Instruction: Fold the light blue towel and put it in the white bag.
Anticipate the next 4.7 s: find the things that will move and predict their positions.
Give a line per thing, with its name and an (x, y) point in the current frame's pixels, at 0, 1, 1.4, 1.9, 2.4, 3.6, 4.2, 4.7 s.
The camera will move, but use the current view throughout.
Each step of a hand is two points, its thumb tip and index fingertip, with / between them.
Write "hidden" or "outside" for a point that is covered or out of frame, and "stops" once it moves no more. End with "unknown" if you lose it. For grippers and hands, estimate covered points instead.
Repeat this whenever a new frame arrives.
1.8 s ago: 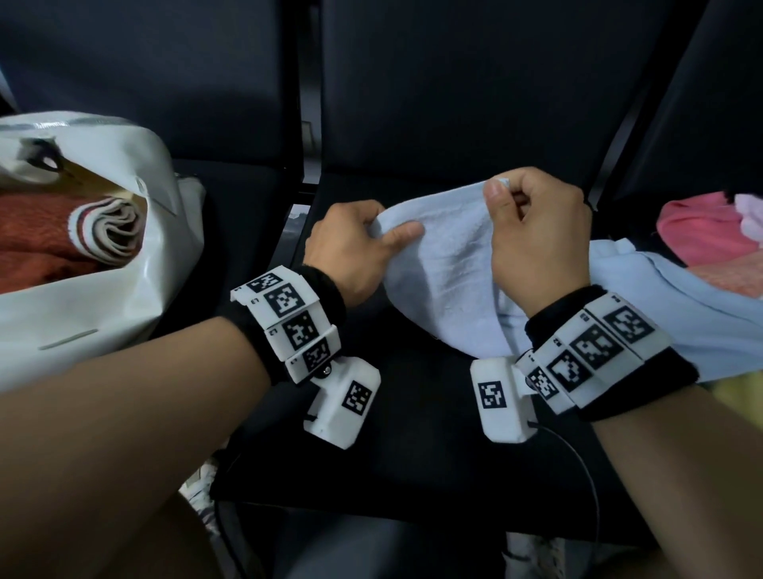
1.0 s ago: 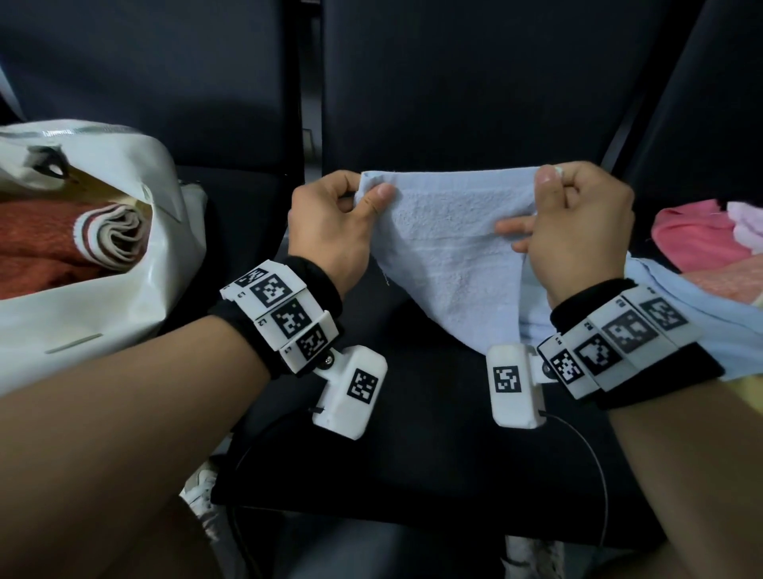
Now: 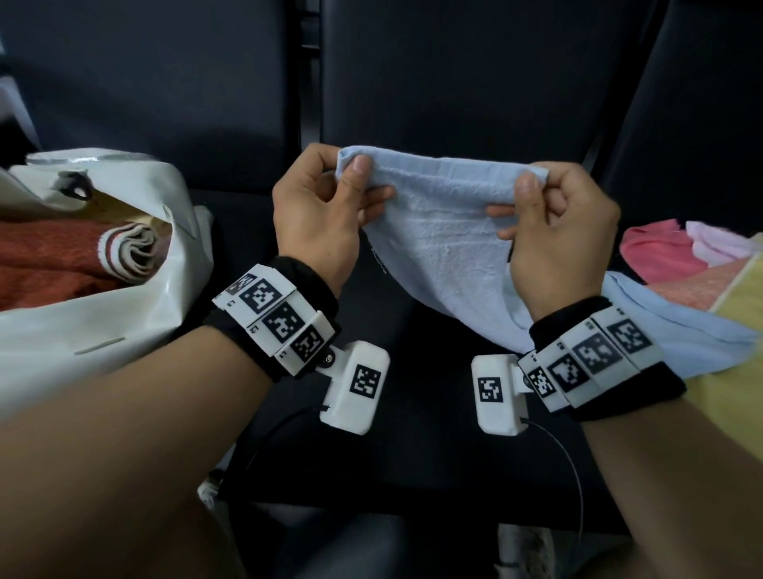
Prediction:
light blue towel: (471, 265) (563, 348) hidden hidden hidden (455, 270) (451, 185) (452, 202)
left hand: (362, 161)/(367, 172) (432, 106)/(415, 119) unknown
right hand: (532, 171)/(520, 178) (654, 206)/(645, 185) unknown

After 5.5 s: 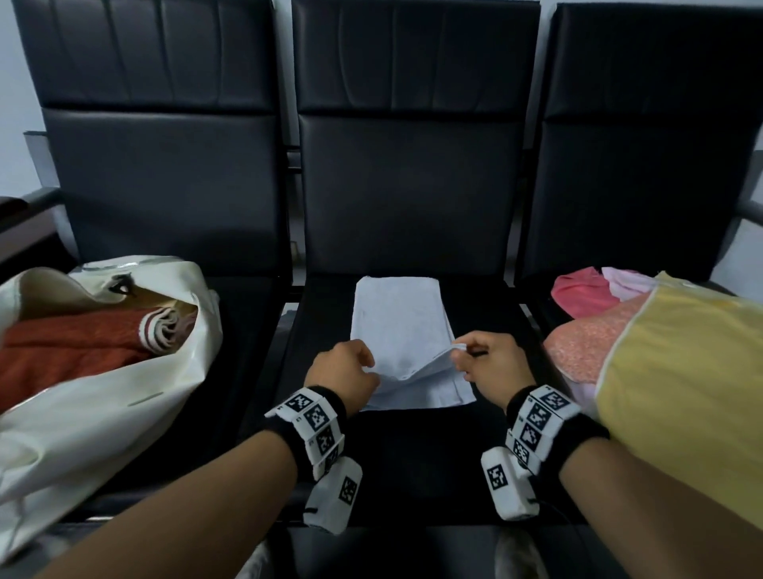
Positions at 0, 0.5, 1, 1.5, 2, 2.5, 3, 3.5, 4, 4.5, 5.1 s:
light blue towel: (403, 338) (400, 321) (397, 322) (395, 325) (400, 323) (400, 325) (419, 341) (408, 330) (406, 340) (412, 332) (432, 366)
left hand: (372, 373)/(373, 368) (423, 356)/(410, 343) (439, 336)/(427, 348) (449, 346)/(443, 358) (446, 337)/(435, 353) (447, 342)/(436, 359) (431, 314)/(430, 325) (446, 324)/(443, 338) (468, 370)/(461, 378) (462, 361)/(458, 364) (454, 328)/(447, 340)
right hand: (456, 353)/(450, 352) (415, 349)/(412, 344) (442, 377)/(452, 375) (452, 373)/(454, 384) (456, 373)/(460, 385) (459, 393)/(464, 395) (463, 342)/(462, 359) (474, 395)/(480, 395) (461, 415)/(476, 415) (461, 389)/(468, 372) (453, 348)/(452, 346)

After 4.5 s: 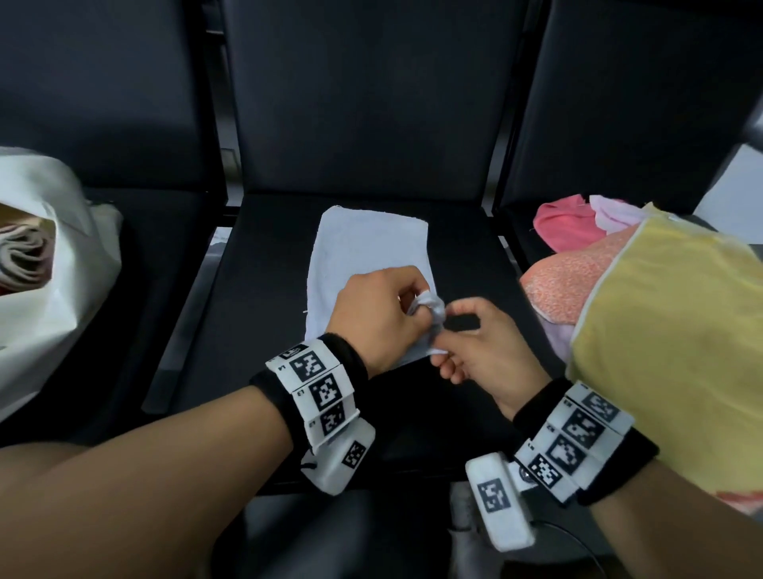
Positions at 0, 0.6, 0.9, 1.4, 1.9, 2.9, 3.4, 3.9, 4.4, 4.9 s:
light blue towel: (372, 265) (396, 310) (390, 322) (395, 314) (410, 293) (377, 286) (383, 305) (356, 320) (338, 373) (342, 177)
left hand: (434, 303)/(429, 306) (427, 260)/(417, 276) (429, 252)/(425, 268) (420, 250)/(413, 252) (415, 258)/(408, 254) (300, 204)/(263, 273) (305, 239)/(248, 266) outside outside/(113, 11) outside
right hand: (430, 335)/(440, 315) (425, 288)/(423, 285) (426, 256)/(419, 261) (435, 228)/(433, 236) (438, 181)/(439, 191) (471, 153)/(458, 173) (499, 123)/(474, 153) outside (612, 7)/(561, 53) outside

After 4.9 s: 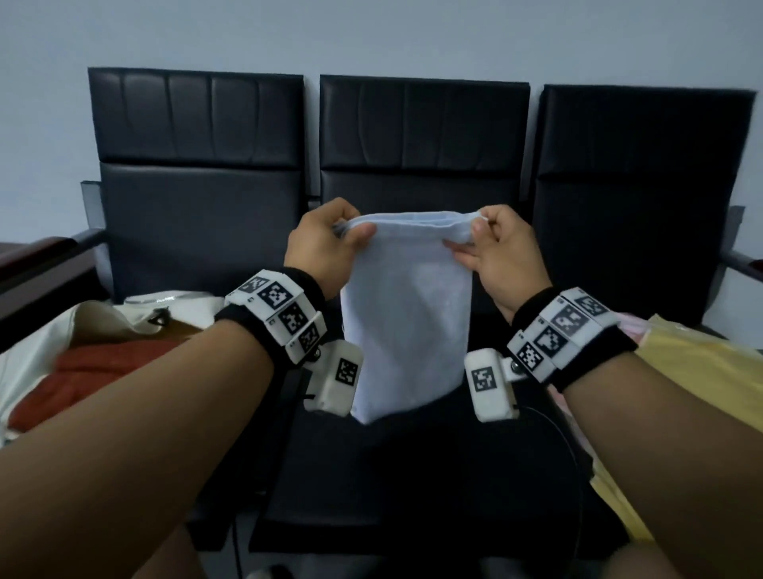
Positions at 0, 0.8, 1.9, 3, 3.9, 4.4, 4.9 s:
light blue towel: (408, 313) (402, 408) (394, 407) (394, 396) (391, 383) (395, 376) (392, 363)
left hand: (372, 224)/(362, 236) (382, 430)/(369, 435) (362, 358)/(360, 359) (387, 446)/(396, 409) (370, 395)/(358, 393) (365, 367)/(359, 371) (357, 346)/(356, 350)
right hand: (477, 219)/(466, 221) (466, 428)/(452, 421) (438, 364)/(432, 367) (399, 413)/(399, 406) (416, 394)/(418, 393) (428, 372)/(428, 374) (426, 387)/(422, 368)

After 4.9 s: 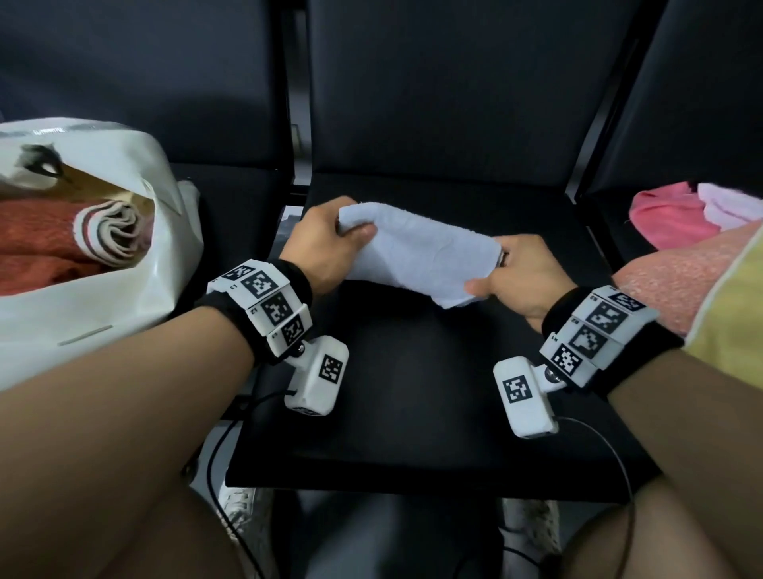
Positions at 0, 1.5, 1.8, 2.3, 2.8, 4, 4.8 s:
light blue towel: (420, 253) (427, 287) (425, 301) (428, 304) (421, 302) (228, 250) outside
left hand: (369, 225)/(368, 231) (381, 252)/(367, 264) (376, 261)/(365, 276) (386, 257)/(370, 232) (396, 315)/(418, 289) (143, 239)/(198, 199) outside
right hand: (466, 289)/(462, 262) (486, 273)/(494, 285) (478, 282)/(491, 302) (486, 287)/(491, 296) (428, 294)/(431, 267) (232, 267)/(219, 217) outside

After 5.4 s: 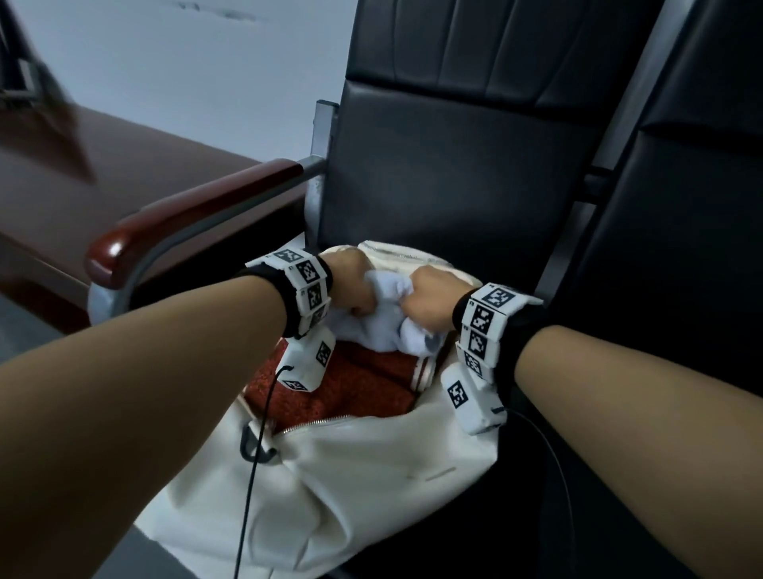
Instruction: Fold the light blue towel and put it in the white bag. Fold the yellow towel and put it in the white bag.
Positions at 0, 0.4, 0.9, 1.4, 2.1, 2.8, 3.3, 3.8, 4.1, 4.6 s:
light blue towel: (385, 313) (378, 275) (390, 286) (394, 310) hidden hidden hidden hidden hidden hidden
left hand: (369, 314)/(358, 304) (364, 278)/(372, 248) (350, 266)/(354, 255) (360, 299)/(367, 294) (703, 375)/(690, 373) outside outside outside outside outside
right hand: (410, 299)/(413, 305) (415, 284)/(409, 259) (425, 293)/(423, 283) (418, 322)/(425, 317) (745, 406)/outside outside outside outside outside outside

